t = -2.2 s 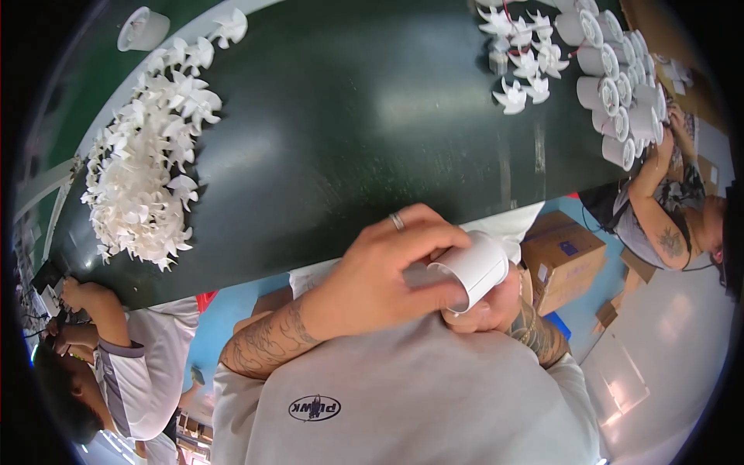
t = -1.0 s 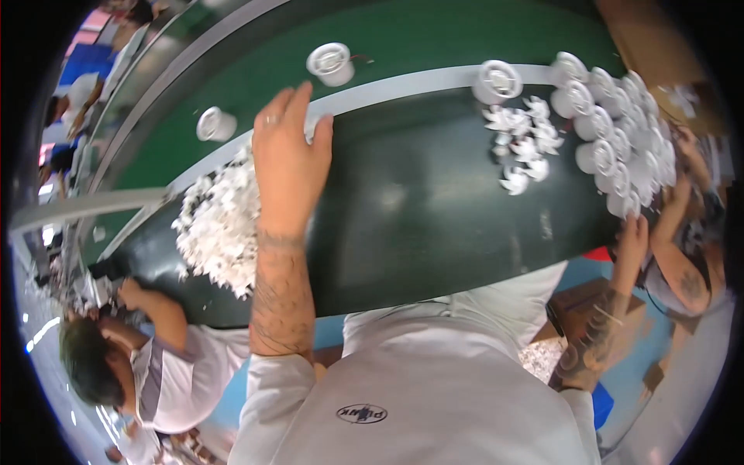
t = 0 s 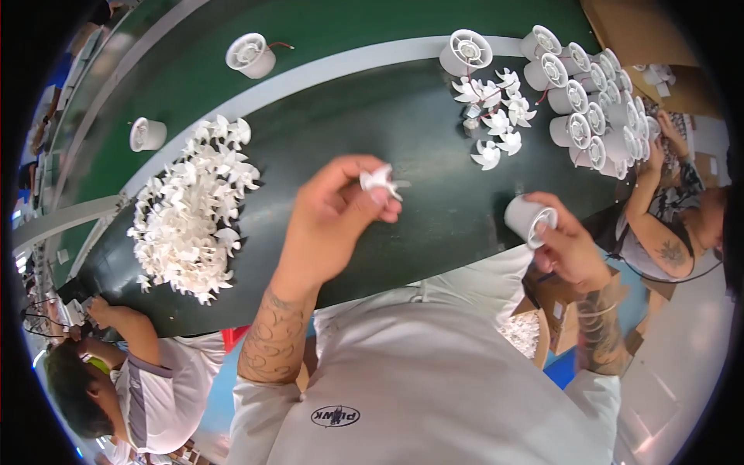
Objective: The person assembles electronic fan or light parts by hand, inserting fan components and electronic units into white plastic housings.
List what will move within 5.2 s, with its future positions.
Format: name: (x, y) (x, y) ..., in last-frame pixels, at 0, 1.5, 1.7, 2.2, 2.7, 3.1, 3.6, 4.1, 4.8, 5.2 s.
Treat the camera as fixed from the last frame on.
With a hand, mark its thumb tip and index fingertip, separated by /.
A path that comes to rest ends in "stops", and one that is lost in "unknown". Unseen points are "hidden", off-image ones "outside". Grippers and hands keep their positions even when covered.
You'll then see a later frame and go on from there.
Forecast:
white plastic fan housing: (530, 220) (471, 308) (457, 293) (443, 291) (459, 285) (425, 297) (438, 296) (425, 298) (404, 301) (407, 298)
white fan impeller: (379, 183) (458, 329) (453, 312) (447, 307) hidden hidden hidden hidden hidden hidden
left hand: (379, 187)/(384, 167) (461, 330)/(424, 308) (455, 322)/(424, 293) (449, 314)/(435, 284) (447, 305)/(447, 266) (439, 290)/(431, 258) (435, 296)/(438, 254) (432, 301)/(448, 269) (422, 302)/(435, 270) (419, 305)/(440, 265)
right hand: (540, 225)/(529, 196) (471, 355)/(466, 299) (488, 316)/(457, 296) (490, 285)/(464, 286) (469, 284)/(494, 255) (456, 259)/(464, 260) (466, 283)/(492, 247) (463, 293)/(481, 250) (450, 295)/(454, 263) (474, 278)/(454, 263)

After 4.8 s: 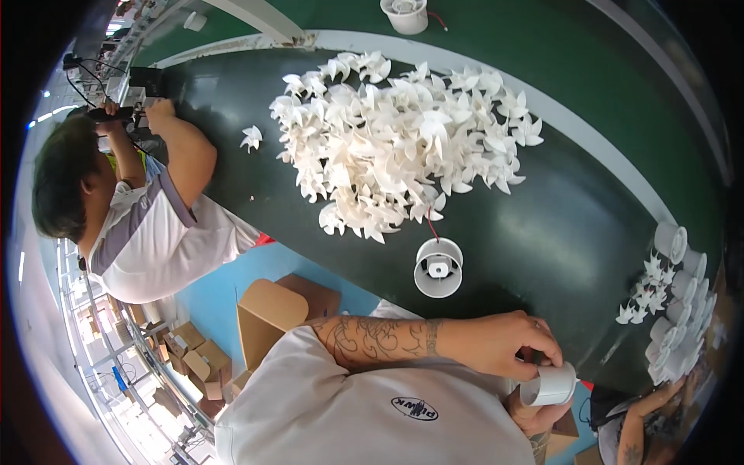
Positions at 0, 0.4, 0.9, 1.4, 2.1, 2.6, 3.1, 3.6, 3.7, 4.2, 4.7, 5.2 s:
white plastic fan housing: (548, 385) (553, 385) (654, 175) (675, 151) stops
white plastic fan housing: (438, 267) (438, 267) (438, 267) (496, 292) (569, 333) (556, 357) (586, 361) (585, 352) (581, 351) (560, 368) (547, 373) (543, 371)
white fan impeller: hidden hidden hidden hidden (625, 257) (625, 257) (627, 256) (602, 298) (594, 336) (562, 378) (549, 383) (546, 382)
left hand: (525, 381)/(551, 365) (520, 380)/(553, 363) (465, 328)/(488, 322) (475, 313)/(491, 269) (543, 351)/(568, 308) (542, 357)/(573, 331) (618, 273)/(635, 256) (603, 299)/(605, 287) (589, 343)/(598, 329) (550, 372)/(566, 372) (538, 373)/(551, 371) (545, 379)/(539, 364)
right hand: (533, 384)/(545, 361) (557, 385)/(545, 360) (638, 162)/(618, 156) (574, 286)/(585, 259) (552, 345)/(586, 319) (567, 363)/(568, 337) (612, 365)/(604, 337) (615, 350)/(602, 339) (615, 346)/(600, 337) (599, 350)/(573, 344) (586, 354)/(556, 348) (579, 354)/(553, 352)

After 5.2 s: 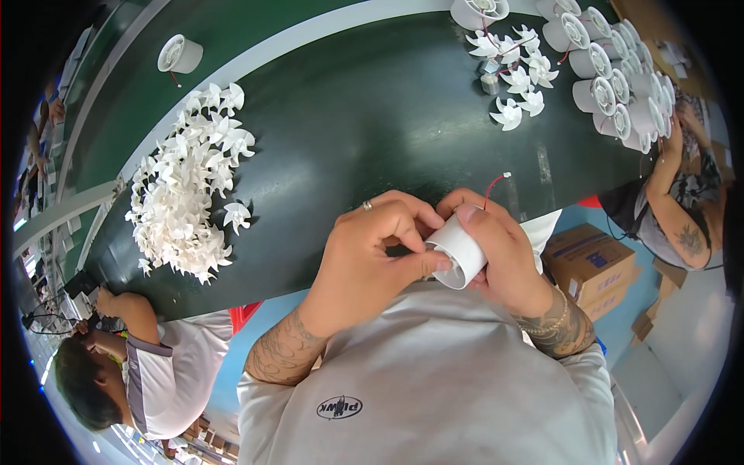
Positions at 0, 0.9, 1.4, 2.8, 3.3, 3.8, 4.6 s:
white plastic fan housing: (458, 251) (468, 239) (467, 232) outside stops
white plastic fan housing: (479, 8) (479, 8) (479, 8) (479, 8) (393, 103) (455, 172) (493, 286)
white fan impeller: (445, 267) (444, 251) (435, 243) hidden hidden hidden hidden
white fan impeller: (237, 216) (237, 216) (237, 216) (310, 189) (311, 185) (288, 187) (429, 305)
left hand: (447, 263)/(416, 255) (442, 269)/(446, 210) (433, 245)/(433, 197) (313, 194)/(308, 181) (324, 190)/(310, 179) (302, 191)/(295, 172) (428, 306)/(441, 292)
right hand: (464, 207)/(440, 228) (460, 187)/(430, 213) (452, 176)/(419, 202) (436, 55)/(435, 40) (398, 99)/(377, 80) (441, 188)/(427, 152) (461, 238)/(455, 259)

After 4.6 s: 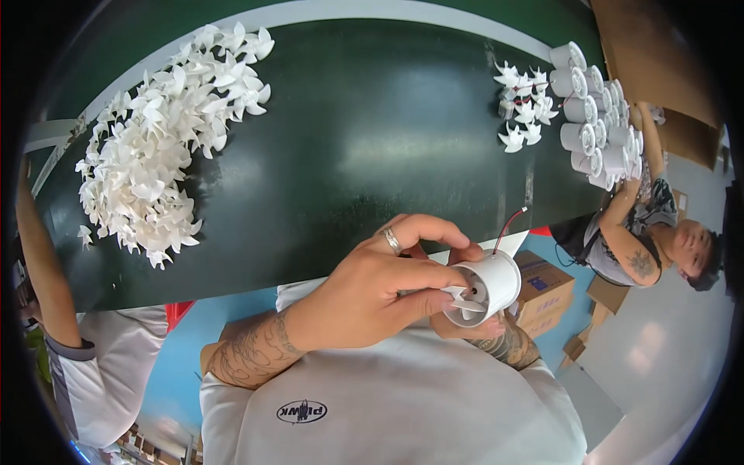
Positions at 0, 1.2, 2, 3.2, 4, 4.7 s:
white plastic fan housing: (482, 291) (455, 299) (461, 241) hidden hidden (451, 164)
white fan impeller: (463, 300) hidden hidden hidden hidden (534, 176)
left hand: (443, 305)/(462, 289) (435, 316)/(406, 297) (426, 287)/(438, 261) (441, 195)/(443, 154) (413, 166)/(412, 135) (453, 184)/(462, 131)
right hand: (447, 245)/(454, 262) (363, 287)/(333, 296) (459, 224)/(434, 231) (460, 179)/(458, 175) (397, 169)/(399, 158) (532, 179)/(524, 183)

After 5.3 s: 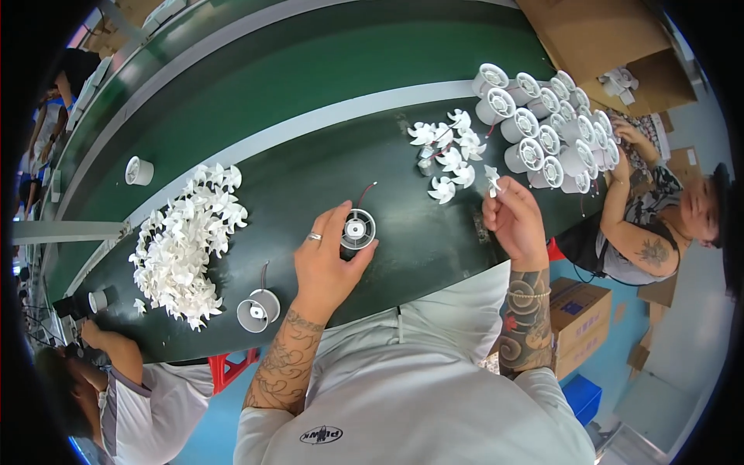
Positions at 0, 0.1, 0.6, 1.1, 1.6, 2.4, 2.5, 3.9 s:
white plastic fan housing: (356, 229) (361, 225) (352, 229) (408, 293) (432, 252) (411, 273) (415, 273) (430, 304)
white fan impeller: hidden hidden hidden hidden hidden (261, 251) (265, 250) (410, 320)
left hand: (370, 241)/(348, 202) (374, 240)/(349, 200) (369, 257)/(341, 210) (371, 335)/(348, 293) (271, 265)/(257, 244) (257, 251)/(254, 238) (260, 251)/(259, 236) (407, 325)/(402, 313)
right hand: (501, 187)/(495, 191) (500, 179)/(496, 181) (389, 225)/(372, 216) (419, 298)/(393, 270) (434, 257)/(423, 230) (423, 273)/(393, 248) (426, 272)/(394, 247) (438, 291)/(397, 290)

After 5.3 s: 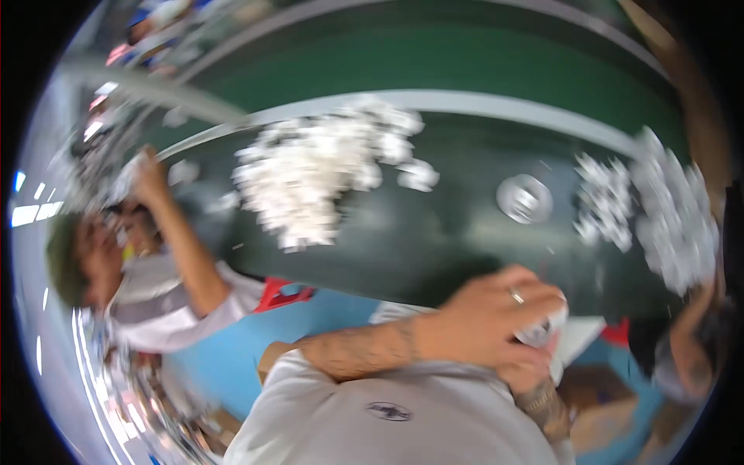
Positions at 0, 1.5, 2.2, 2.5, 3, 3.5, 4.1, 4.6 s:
white plastic fan housing: (543, 322) (427, 236) (447, 242) (465, 256) (498, 283) (526, 299) (551, 304) (543, 305)
white fan impeller: (417, 176) (417, 176) (417, 176) (417, 176) (417, 176) (417, 176) (426, 199) (516, 303)
left hand: (536, 341)/(553, 300) (451, 247)/(455, 216) (454, 260)/(454, 236) (466, 273)/(463, 242) (490, 310)/(493, 280) (468, 284)/(473, 263) (419, 205)/(422, 191) (497, 302)/(509, 294)
right hand: (543, 305)/(519, 306) (451, 247)/(455, 229) (598, 248)/(599, 250) (561, 271)/(552, 255) (508, 292)/(510, 252) (526, 311)/(524, 266) (569, 309)/(560, 282) (557, 301)/(538, 271)

